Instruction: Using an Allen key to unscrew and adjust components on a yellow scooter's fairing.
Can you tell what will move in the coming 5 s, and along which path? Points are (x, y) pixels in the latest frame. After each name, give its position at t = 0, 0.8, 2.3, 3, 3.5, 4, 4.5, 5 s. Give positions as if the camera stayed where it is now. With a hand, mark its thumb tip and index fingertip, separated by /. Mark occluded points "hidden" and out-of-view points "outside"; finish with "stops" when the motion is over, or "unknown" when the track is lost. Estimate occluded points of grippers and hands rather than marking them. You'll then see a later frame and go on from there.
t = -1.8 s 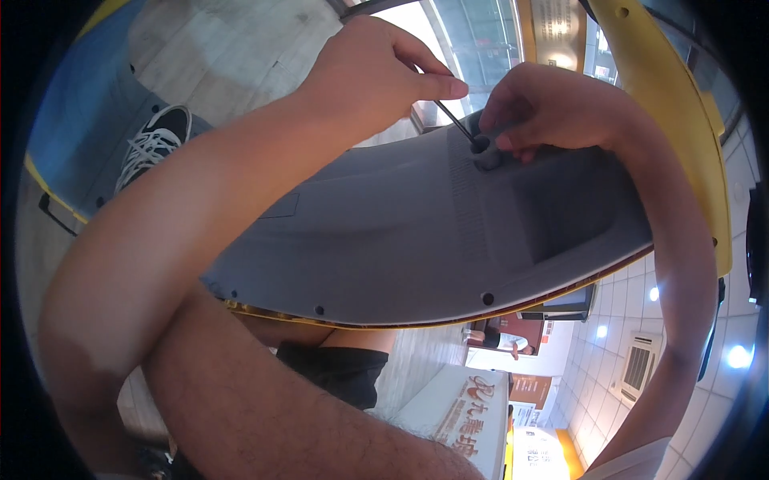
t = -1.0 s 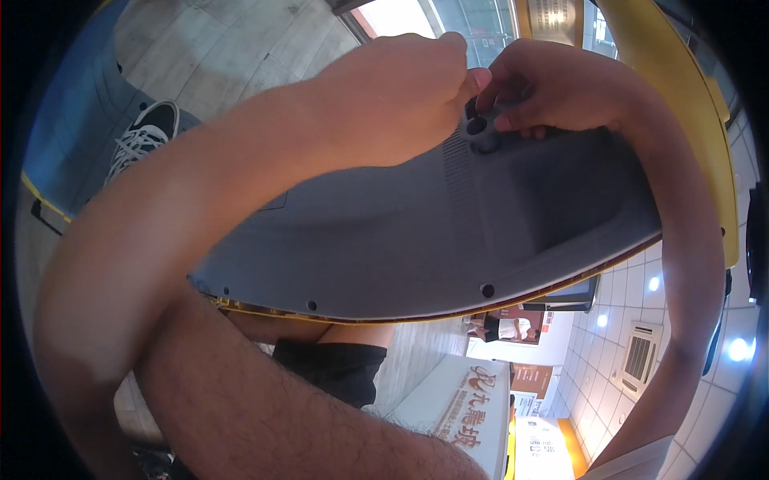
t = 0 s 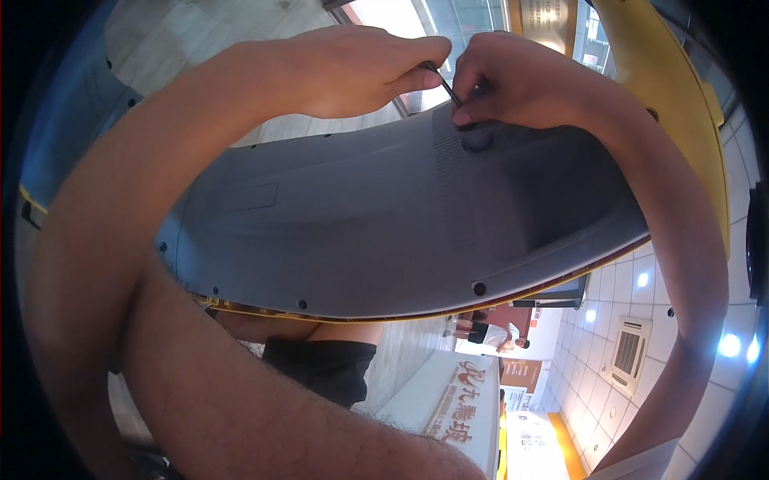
black L-shaped Allen key: (446, 86) (441, 89) (429, 95) (439, 79) (429, 96) (439, 94) (435, 91) (417, 104)
left hand: (437, 84)/(421, 78) (425, 53)/(398, 69) (405, 75)/(394, 77) (413, 73)/(403, 65) (432, 73)/(382, 93) (438, 71)/(404, 75) (416, 70)/(388, 70) (390, 94)/(378, 114)
right hand: (465, 120)/(475, 109) (471, 127)/(469, 113) (461, 125)/(455, 110) (472, 129)/(465, 112) (467, 131)/(461, 114) (457, 121)/(457, 108) (464, 126)/(460, 110) (471, 140)/(449, 112)

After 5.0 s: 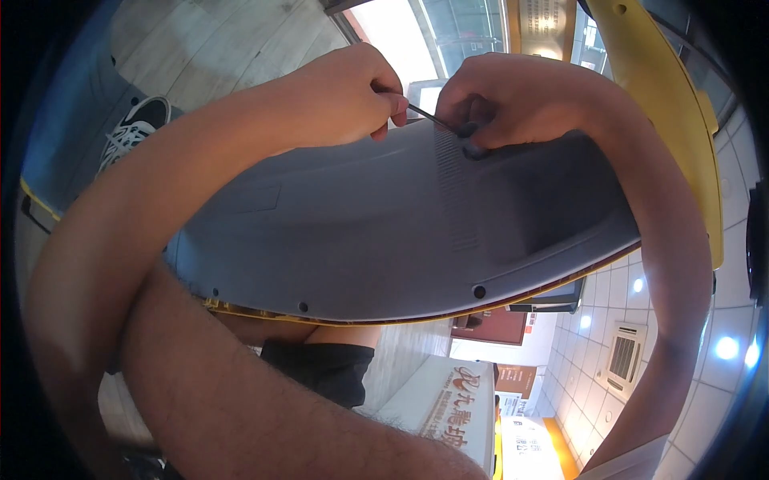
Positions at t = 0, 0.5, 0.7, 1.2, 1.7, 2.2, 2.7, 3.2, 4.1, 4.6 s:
black L-shaped Allen key: (424, 114) (435, 118) (428, 105) (437, 120) hidden hidden hidden hidden (418, 129) (425, 128)
gray plastic bag hook: (469, 133) (463, 136) (461, 133) (466, 134) (463, 129) (460, 124) (457, 119) (476, 145) (466, 144) (473, 141)
left hand: (399, 103)/(387, 122) (409, 106)/(400, 111) (406, 93)/(404, 110) (395, 99)/(416, 108) (377, 84)/(377, 95) (388, 77)/(388, 75) (446, 127)/(455, 105) (441, 149)/(469, 116) (445, 158)/(449, 116) (454, 153)/(451, 117)
right hand: (475, 149)/(454, 122) (457, 131)/(451, 124) (448, 135)/(450, 125) (456, 134)/(451, 128) (408, 114)/(402, 95) (371, 98)/(374, 62) (468, 318)/(497, 300) (620, 241)/(656, 203) (575, 217)/(664, 230) (560, 283)/(574, 264)

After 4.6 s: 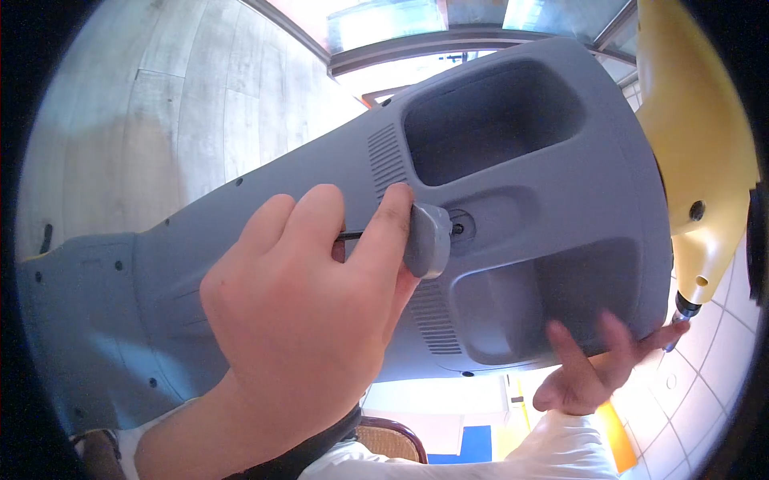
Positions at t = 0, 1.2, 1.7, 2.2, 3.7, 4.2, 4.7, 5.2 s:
black L-shaped Allen key: (351, 235) (401, 256) (400, 237) (398, 215) (260, 163) (247, 162) hidden hidden
gray plastic bag hook: (429, 240) (462, 256) (436, 245) (423, 220) (314, 175) hidden hidden hidden
left hand: (403, 263)/(388, 199) (386, 292)/(412, 205) (372, 238)/(431, 193) (366, 217)/(384, 206) (247, 175)/(266, 123) (255, 71)/(279, 79) (197, 5)/(259, 28) (174, 177)/(178, 173)
right hand: (535, 390)/(556, 341) (558, 393)/(565, 351) (545, 388)/(545, 338) (539, 379)/(542, 334) (477, 322)/(494, 303) (399, 292)/(396, 273) (178, 133)/(178, 114) (203, 161)/(200, 126)

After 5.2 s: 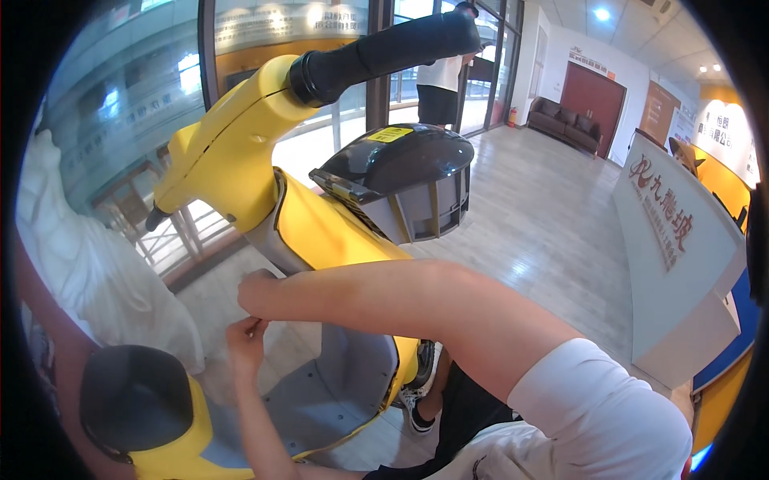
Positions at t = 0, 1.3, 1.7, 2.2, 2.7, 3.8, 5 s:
black L-shaped Allen key: hidden (262, 314) (266, 308) (272, 300) (275, 295) stops
left hand: (262, 321)/(265, 320) (261, 317)/(275, 318) (263, 313)/(261, 305) (265, 306)/(269, 302) (271, 302)/(265, 290) (271, 297)/(274, 298) (261, 291)/(272, 293)
right hand: (267, 312)/(262, 306) (263, 306)/(258, 297) (269, 304)/(265, 301) (279, 294)/(277, 289) (289, 292)/(280, 283) stops

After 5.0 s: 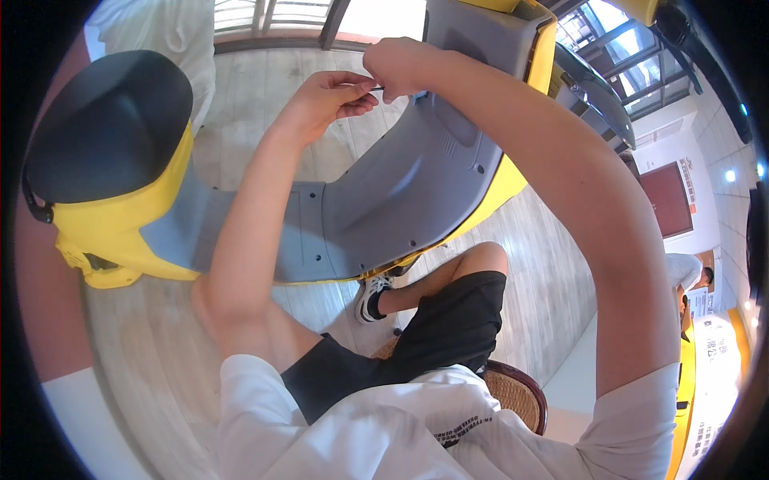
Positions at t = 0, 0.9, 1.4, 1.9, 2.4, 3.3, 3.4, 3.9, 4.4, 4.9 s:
black L-shaped Allen key: (375, 89) (380, 89) (378, 85) (373, 92) (381, 86) (386, 85) (390, 88) (393, 86) (388, 87) (396, 79)
gray plastic bag hook: hidden (421, 91) (421, 94) (421, 95) (422, 93) (432, 96) (431, 96) (433, 93) (435, 91) (436, 83)
left hand: (363, 77)/(369, 87) (372, 98)/(385, 99) (370, 82)/(371, 96) (377, 101)/(376, 101) (369, 66)/(381, 95) (370, 67)/(388, 86) (372, 76)/(388, 88) (379, 90)/(378, 100) (383, 96)/(373, 91) (382, 81)/(375, 88)
right hand: (394, 96)/(389, 82) (400, 102)/(400, 76) (400, 97)/(400, 74) (399, 102)/(402, 86) (407, 100)/(409, 82) (413, 91)/(411, 79) (412, 94)/(410, 78) (421, 94)/(416, 78) stops

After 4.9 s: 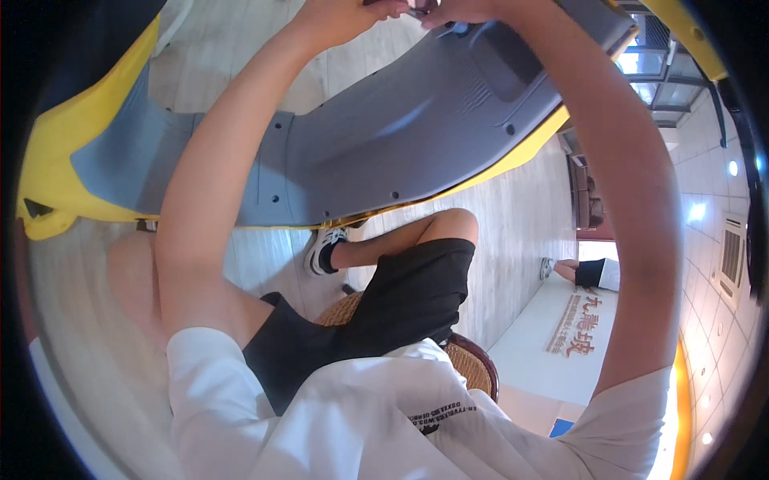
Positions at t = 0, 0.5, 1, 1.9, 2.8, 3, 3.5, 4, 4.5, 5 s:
black L-shaped Allen key: (413, 11) (406, 27) (417, 33) (413, 29) (421, 26) (419, 23) (422, 26) (427, 29) stops
gray plastic bag hook: (454, 28) (446, 29) (438, 34) (441, 40) (451, 37) (454, 36) (448, 32) (445, 34) (453, 36) (458, 36)
left hand: (397, 8)/(385, 15) (388, 1)/(389, 24) (392, 17)/(395, 26) (399, 25)/(396, 39) (410, 26)/(408, 43) (419, 29)/(407, 45) (416, 31)/(404, 40) (401, 56)/(408, 32) (418, 19)/(413, 20) outside/(416, 29)
right hand: (436, 33)/(437, 20) (428, 26)/(426, 12) (448, 35)/(443, 28) (455, 53)/(433, 59) (475, 46)/(448, 59) (479, 47)/(444, 58) (472, 46)/(449, 53) (470, 44)/(437, 54) (477, 44)/(444, 54) (471, 53)/(460, 31)

